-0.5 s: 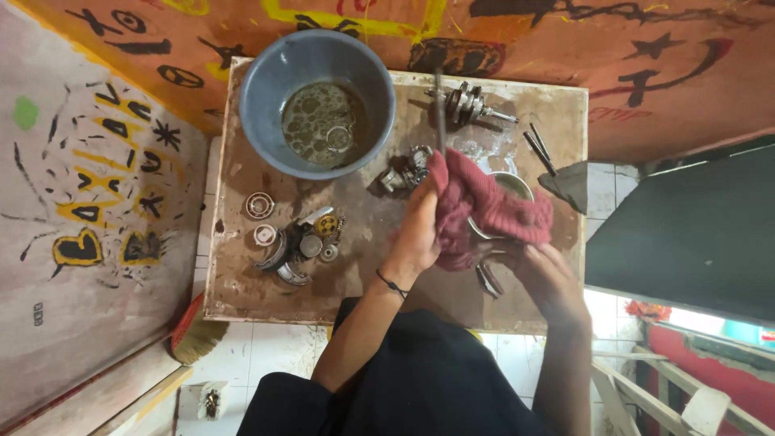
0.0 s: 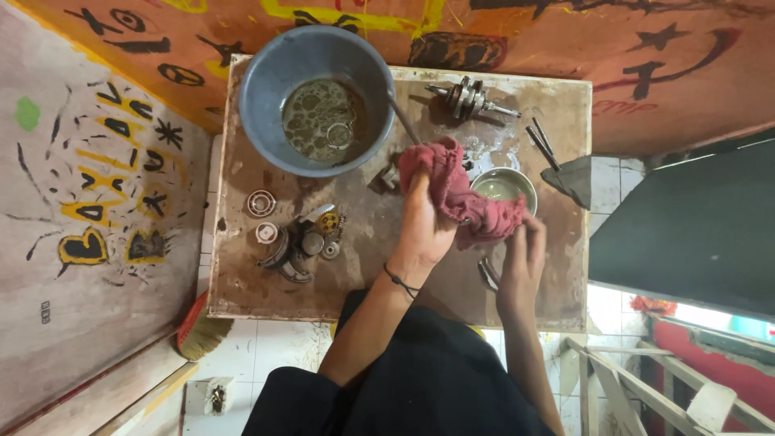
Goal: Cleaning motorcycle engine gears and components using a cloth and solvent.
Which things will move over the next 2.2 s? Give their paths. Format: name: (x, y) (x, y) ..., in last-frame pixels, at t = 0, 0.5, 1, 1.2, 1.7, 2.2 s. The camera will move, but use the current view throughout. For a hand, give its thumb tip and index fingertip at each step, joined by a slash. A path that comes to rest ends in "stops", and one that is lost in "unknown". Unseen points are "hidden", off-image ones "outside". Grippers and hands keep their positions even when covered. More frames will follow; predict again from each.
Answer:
red cleaning cloth: (463, 196) (460, 177) (453, 195) (443, 182) stops
long steel shaft: (414, 138) (421, 149) (418, 157) (401, 145) (401, 146) (391, 153)
left hand: (424, 161)/(447, 148) (439, 172)/(448, 159) (439, 177)/(449, 171) (412, 153)/(428, 145) (414, 159)/(434, 157) (398, 153)/(418, 142)
right hand: (513, 229)/(510, 215) (518, 212)/(507, 191) (490, 206)/(478, 201) (471, 216)/(480, 187) (478, 221)/(480, 201) (493, 218)/(510, 201)

